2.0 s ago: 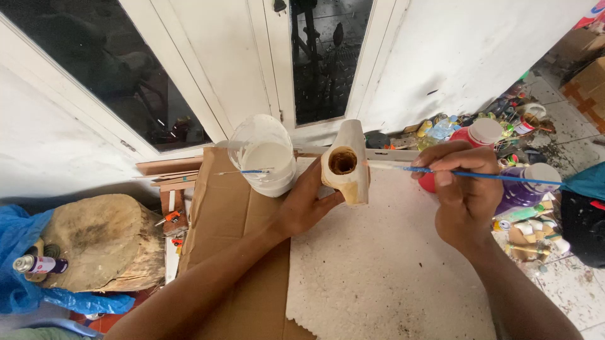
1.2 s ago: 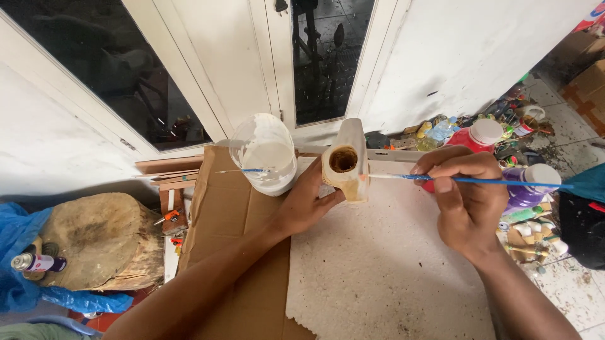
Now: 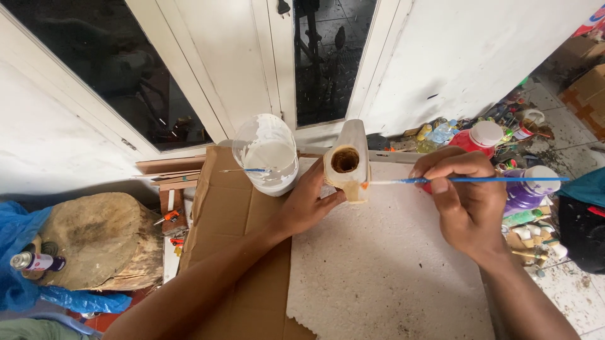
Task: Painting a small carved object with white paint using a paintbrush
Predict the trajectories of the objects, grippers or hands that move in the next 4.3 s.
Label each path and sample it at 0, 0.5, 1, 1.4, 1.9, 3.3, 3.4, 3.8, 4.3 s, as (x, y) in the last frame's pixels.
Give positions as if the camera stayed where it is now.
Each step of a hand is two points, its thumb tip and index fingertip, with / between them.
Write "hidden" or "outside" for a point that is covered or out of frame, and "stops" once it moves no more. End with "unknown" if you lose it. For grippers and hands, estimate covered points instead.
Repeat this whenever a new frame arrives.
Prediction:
long blue paintbrush: (466, 179) (464, 175) (461, 163) (459, 163) (460, 167) (450, 164) (459, 165) (464, 162) (479, 165)
right hand: (438, 173)/(432, 175) (440, 168)/(434, 169) (441, 159)/(436, 158) (437, 159)/(432, 157) (442, 163)/(433, 164) (432, 158)/(423, 153) (439, 160)/(432, 154) (443, 160)/(435, 155) (460, 163)/(452, 165)

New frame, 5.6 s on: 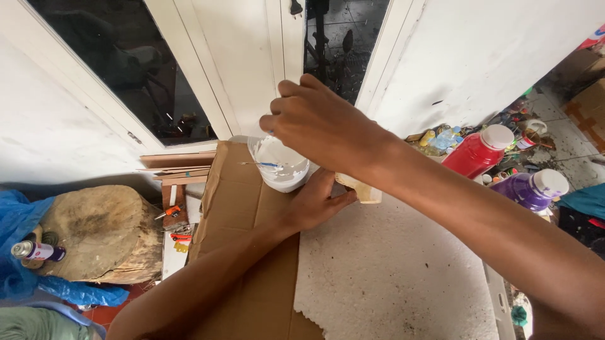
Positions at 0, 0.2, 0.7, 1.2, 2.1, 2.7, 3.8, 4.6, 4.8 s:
left hand: (356, 191)/(357, 169) (357, 190)/(356, 180) (357, 191)/(357, 171) (361, 205)/(362, 167) (360, 215)/(362, 180) (350, 234)/(360, 184) (345, 232)/(359, 198) stops
right hand: (294, 122)/(292, 139) (284, 122)/(280, 143) (300, 121)/(301, 140) (300, 122)/(313, 129) (293, 121)/(301, 118) (307, 121)/(302, 122) (297, 113)/(295, 116) (300, 117)/(300, 113) (297, 116)/(295, 114)

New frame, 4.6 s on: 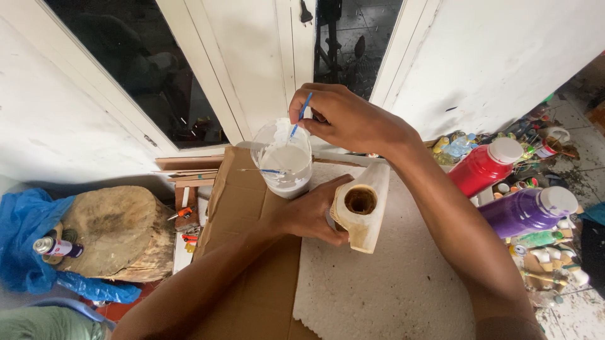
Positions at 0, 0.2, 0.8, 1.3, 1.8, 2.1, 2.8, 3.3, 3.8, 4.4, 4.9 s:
long blue paintbrush: (298, 121) (296, 123) (304, 117) (294, 119) (293, 121) (299, 116) (296, 118) (299, 115) (299, 117) (299, 119) (318, 80)
right hand: (302, 125)/(302, 121) (298, 124)/(296, 123) (298, 123)/(304, 129) (289, 123)/(288, 128) (289, 125)/(289, 127) (293, 120)/(297, 124) (292, 120)/(295, 123) (291, 120)/(297, 121) (294, 118)/(295, 124) (294, 123)/(299, 127) (310, 82)/(308, 90)

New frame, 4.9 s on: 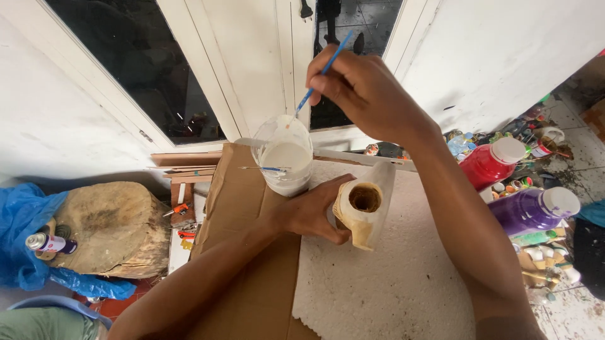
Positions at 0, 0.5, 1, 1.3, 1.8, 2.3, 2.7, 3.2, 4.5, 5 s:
carved wooden object with round hole: (365, 202) (365, 198) (365, 196) (366, 193) (365, 183) (367, 182) (368, 183) (369, 173) (372, 167) (373, 169)
long blue paintbrush: (321, 76) (399, 35) (478, 144) (487, 177) (483, 193) (491, 205) (513, 191) (498, 157) (510, 189) (501, 169)
left hand: (347, 234)/(363, 201) (350, 235)/(369, 190) (356, 230)/(368, 191) (359, 227)/(367, 191) (360, 217)/(365, 179) (362, 218)/(367, 179) (363, 215)/(366, 174) (369, 203)/(364, 169) stops
right hand: (314, 78)/(311, 86) (370, 33)/(390, 30) (457, 142)/(462, 139) (478, 177)/(477, 174) (465, 193)/(457, 190) (467, 201)/(457, 199) (477, 182)/(473, 182) (461, 149)/(468, 146) (451, 194)/(447, 192) (451, 176)/(446, 178)

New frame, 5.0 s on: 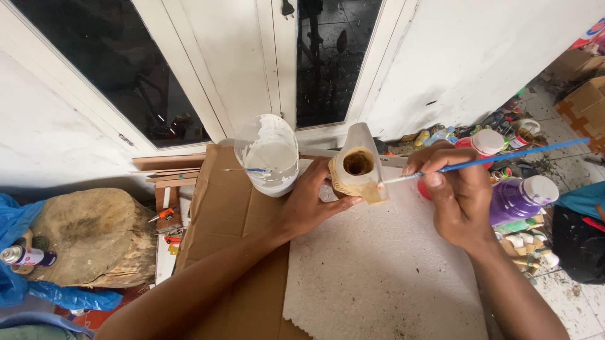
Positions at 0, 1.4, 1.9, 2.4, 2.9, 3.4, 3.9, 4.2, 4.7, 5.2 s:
long blue paintbrush: (482, 162) (487, 167) (484, 168) (482, 185) (476, 159) (486, 162) (494, 163) (479, 165) (481, 153) (490, 143)
right hand: (434, 171)/(430, 173) (438, 184)/(433, 182) (433, 170)/(431, 167) (423, 183)/(421, 180) (427, 176)/(419, 170) (432, 173)/(425, 167) (441, 173)/(433, 166) (426, 183)/(416, 172) (438, 177)/(422, 163) (445, 155)/(431, 145)

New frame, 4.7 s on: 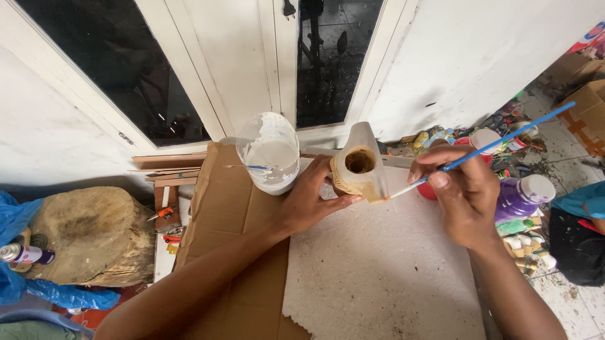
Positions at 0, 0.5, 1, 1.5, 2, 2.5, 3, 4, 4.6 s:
long blue paintbrush: (480, 151) (488, 142) (480, 150) (466, 153) (482, 153) (463, 151) (474, 157) (490, 174) (478, 168)
right hand: (437, 175)/(422, 161) (444, 153)/(431, 144) (435, 153)/(427, 148) (428, 171)/(416, 168) (435, 151)/(428, 149) (422, 169)/(413, 168) (430, 148)/(425, 147) (434, 171)/(429, 168) (426, 187)/(418, 184)

